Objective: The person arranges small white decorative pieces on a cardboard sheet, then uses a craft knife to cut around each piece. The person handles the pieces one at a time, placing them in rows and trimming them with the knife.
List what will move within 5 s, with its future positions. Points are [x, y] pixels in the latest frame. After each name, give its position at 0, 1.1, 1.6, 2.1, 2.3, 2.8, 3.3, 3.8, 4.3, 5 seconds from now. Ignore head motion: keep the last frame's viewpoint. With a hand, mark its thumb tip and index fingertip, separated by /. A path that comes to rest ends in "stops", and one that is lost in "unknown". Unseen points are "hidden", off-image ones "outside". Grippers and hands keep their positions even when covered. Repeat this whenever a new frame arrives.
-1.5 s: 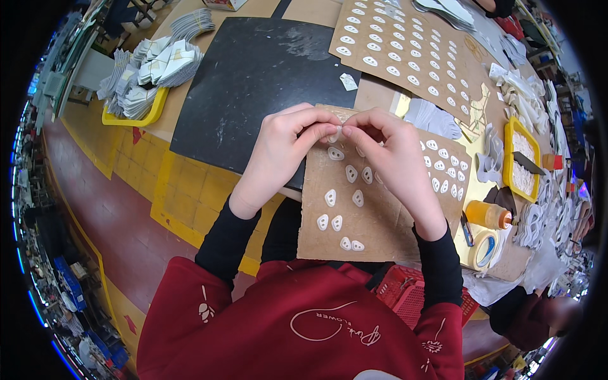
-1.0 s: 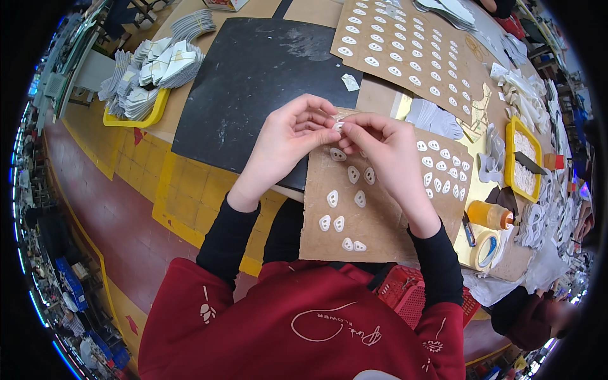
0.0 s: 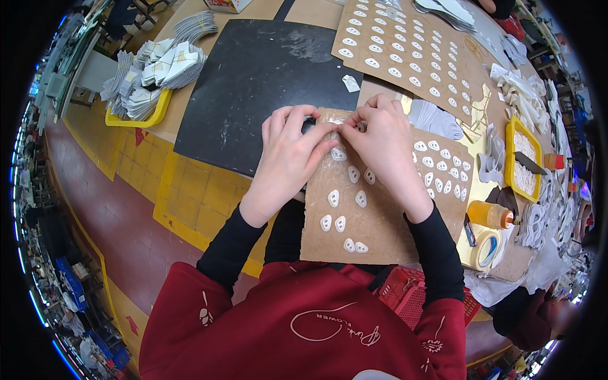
blue-handled thread snips: [469, 231] [469, 231] [469, 231] [469, 231] [462, 225] [473, 242] [406, 209] [405, 200] [398, 197] [395, 192]
white two-hole piece: [393, 186] [393, 186] [393, 186] [393, 186] [393, 186] [393, 186] [393, 186] [393, 188] [362, 164] hidden
left hand: [332, 144]/[330, 128] [327, 160]/[328, 150] [321, 162]/[325, 149] [317, 162]/[320, 156] [313, 157]/[313, 154] [300, 152]/[306, 149] [365, 202]/[371, 191] [378, 195]/[382, 183] [359, 170]/[361, 161] [367, 180]/[375, 168]
right hand: [348, 129]/[354, 127] [340, 162]/[346, 149] [337, 162]/[344, 146] [468, 229]/[472, 214] [457, 239]/[464, 224] [474, 241]/[473, 234] [395, 208]/[402, 198] [392, 202]/[399, 192] [385, 197]/[393, 188] [382, 190]/[389, 182]

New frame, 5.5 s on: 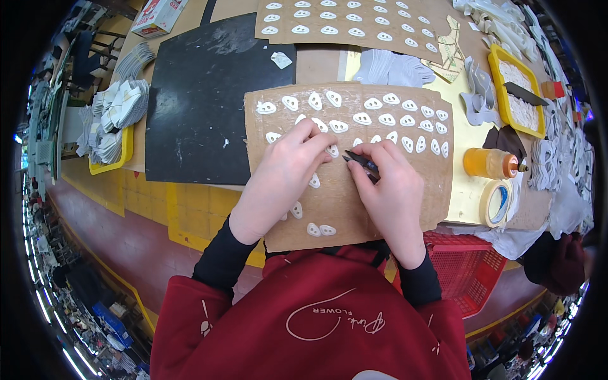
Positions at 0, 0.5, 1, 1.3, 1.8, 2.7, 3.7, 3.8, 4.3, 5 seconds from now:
blue-handled thread snips: [363, 163] [358, 165] [358, 163] [359, 163] [366, 166] [344, 162] [346, 167] [345, 167] [341, 165] [349, 168]
white two-hole piece: [333, 150] [333, 150] [333, 151] [334, 153] [286, 130] [220, 128] stops
left hand: [329, 157]/[331, 144] [322, 151]/[325, 141] [327, 159]/[330, 146] [325, 160]/[330, 149] [284, 135]/[279, 127] [305, 160]/[304, 143] [314, 165]/[313, 149] [313, 165]/[312, 149] [312, 164]/[315, 145] [308, 158]/[305, 151]
right hand: [354, 162]/[360, 153] [349, 165]/[354, 155] [348, 164]/[355, 155] [347, 164]/[354, 154] [353, 164]/[359, 153] [342, 162]/[345, 152] [339, 167]/[340, 160] [339, 167]/[340, 160] [342, 158]/[341, 155] [340, 163]/[342, 155]

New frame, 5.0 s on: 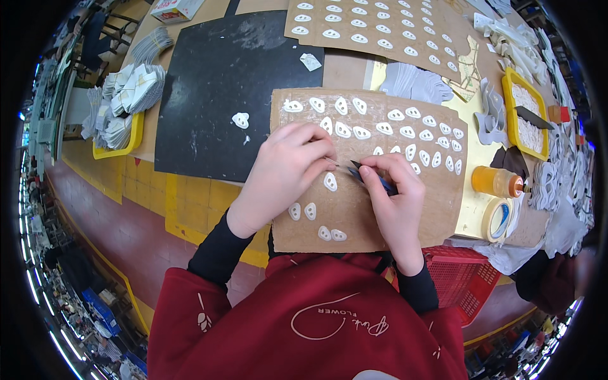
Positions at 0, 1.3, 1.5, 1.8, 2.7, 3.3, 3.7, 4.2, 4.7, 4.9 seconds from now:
blue-handled thread snips: [372, 177] [350, 166] [353, 165] [350, 160] [333, 145] [327, 143] [358, 141] [353, 143] [353, 150] [353, 153]
white two-hole piece: [337, 166] [236, 138] stops
white two-hole piece: [321, 155] [321, 155] [321, 155] [320, 153] [228, 128] stops
left hand: [328, 162]/[327, 155] [244, 135]/[240, 123] [307, 155]/[308, 142] [318, 156]/[320, 145] [281, 140]/[280, 128] [297, 144]/[295, 133] [291, 141]/[290, 128] [300, 138]/[296, 125] [295, 140]/[293, 125] [294, 142]/[296, 124]
right hand: [360, 171]/[363, 163] [343, 169]/[347, 156] [344, 168]/[347, 156] [339, 161]/[342, 151] [326, 148]/[327, 135] [317, 144]/[317, 131] [347, 143]/[350, 130] [345, 147]/[348, 132] [342, 147]/[344, 137] [343, 147]/[343, 141]

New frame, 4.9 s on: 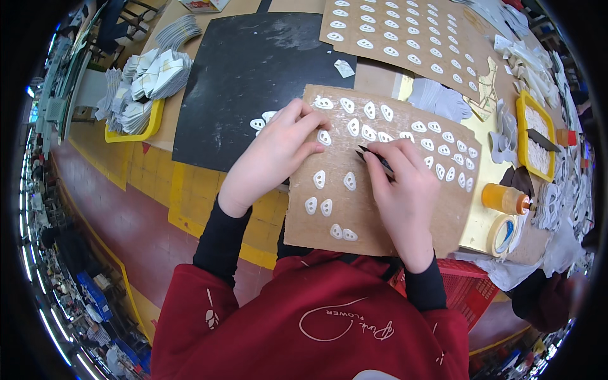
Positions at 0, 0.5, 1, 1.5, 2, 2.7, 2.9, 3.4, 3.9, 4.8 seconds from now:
blue-handled thread snips: [379, 161] [356, 143] [357, 146] [360, 147] [366, 146] [345, 187] stops
white two-hole piece: [324, 138] [326, 137] [318, 135] [259, 104] [245, 113] stops
left hand: [321, 145]/[324, 127] [322, 149]/[323, 128] [317, 138]/[314, 133] [261, 99]/[259, 96] [291, 152]/[290, 140] [306, 171]/[308, 159] [302, 172]/[306, 159] stops
right hand: [370, 154]/[371, 148] [348, 140]/[350, 138] [348, 141]/[351, 139] [351, 145]/[355, 143] [356, 144]/[359, 139] [339, 187]/[341, 180] [339, 187]/[341, 178] [338, 185]/[340, 178] [338, 183]/[339, 177] [339, 180]/[340, 174]

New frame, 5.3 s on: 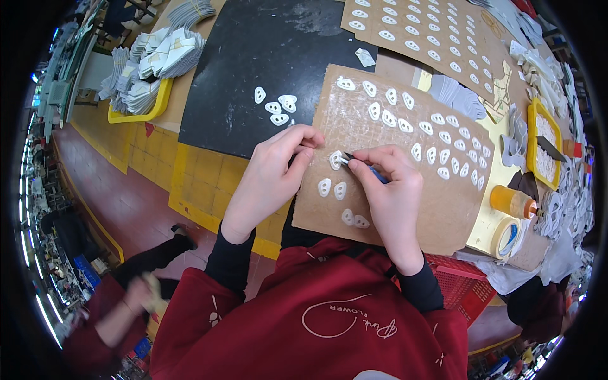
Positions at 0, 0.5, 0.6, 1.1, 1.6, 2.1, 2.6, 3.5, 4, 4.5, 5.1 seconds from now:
blue-handled thread snips: [366, 167] [371, 172] [366, 173] [357, 168] [374, 162] [370, 160] [370, 160] [370, 161] [369, 161] [370, 161] [379, 170]
white two-hole piece: [336, 161] [336, 161] [336, 161] [334, 160] [330, 154] [326, 153] [330, 76] [339, 109] [339, 108] [344, 106] [344, 106]
left hand: [315, 160]/[317, 143] [323, 162]/[322, 147] [323, 164]/[322, 148] [332, 168]/[323, 152] [320, 157]/[316, 154] [317, 157]/[313, 152] [301, 83]/[305, 82] [315, 114]/[320, 117] [316, 119]/[325, 111] [318, 111]/[319, 103] [308, 196]/[303, 178]
right hand: [352, 164]/[356, 156] [362, 170]/[363, 166] [358, 171]/[359, 166] [347, 164]/[351, 156] [366, 159]/[370, 154] [361, 158]/[366, 153] [361, 158]/[365, 155] [361, 159]/[364, 156] [361, 159]/[364, 155] [362, 159]/[365, 154] [369, 163]/[370, 156]

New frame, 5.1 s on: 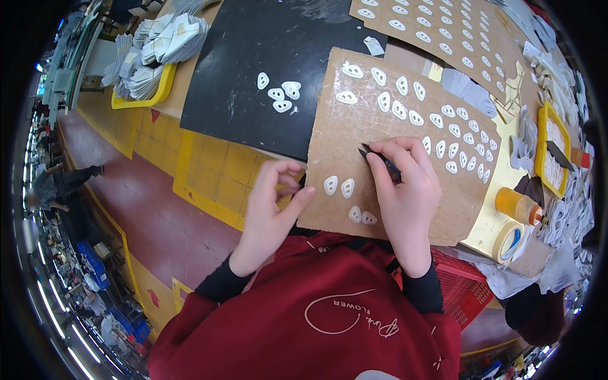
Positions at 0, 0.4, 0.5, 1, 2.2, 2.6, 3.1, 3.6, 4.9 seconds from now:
brown cardboard sheet: [403, 150] [406, 145] [410, 142] [414, 156] [398, 131] [405, 133] [423, 140] [418, 140] [425, 141]
blue-handled thread snips: [384, 162] [417, 196] [411, 208] [390, 240] [400, 231] [409, 216] [404, 215] [436, 201] [414, 162]
white two-hole piece: [369, 218] [369, 218] [369, 218] [369, 218] [369, 218] [369, 218] [419, 205] [436, 197] [379, 151]
left hand: [309, 186]/[305, 168] [310, 179]/[319, 172] [312, 180]/[324, 172] [324, 186]/[344, 183] [322, 185]/[319, 165] [328, 190]/[332, 166] [354, 215]/[363, 178] [339, 191]/[347, 187] [360, 154]/[360, 140]
right hand: [374, 155]/[375, 148] [401, 194]/[404, 180] [400, 207]/[404, 194] [380, 236]/[389, 233] [386, 223]/[401, 205] [393, 212]/[408, 190] [403, 218]/[412, 200] [423, 195]/[426, 193] [386, 160]/[385, 152]

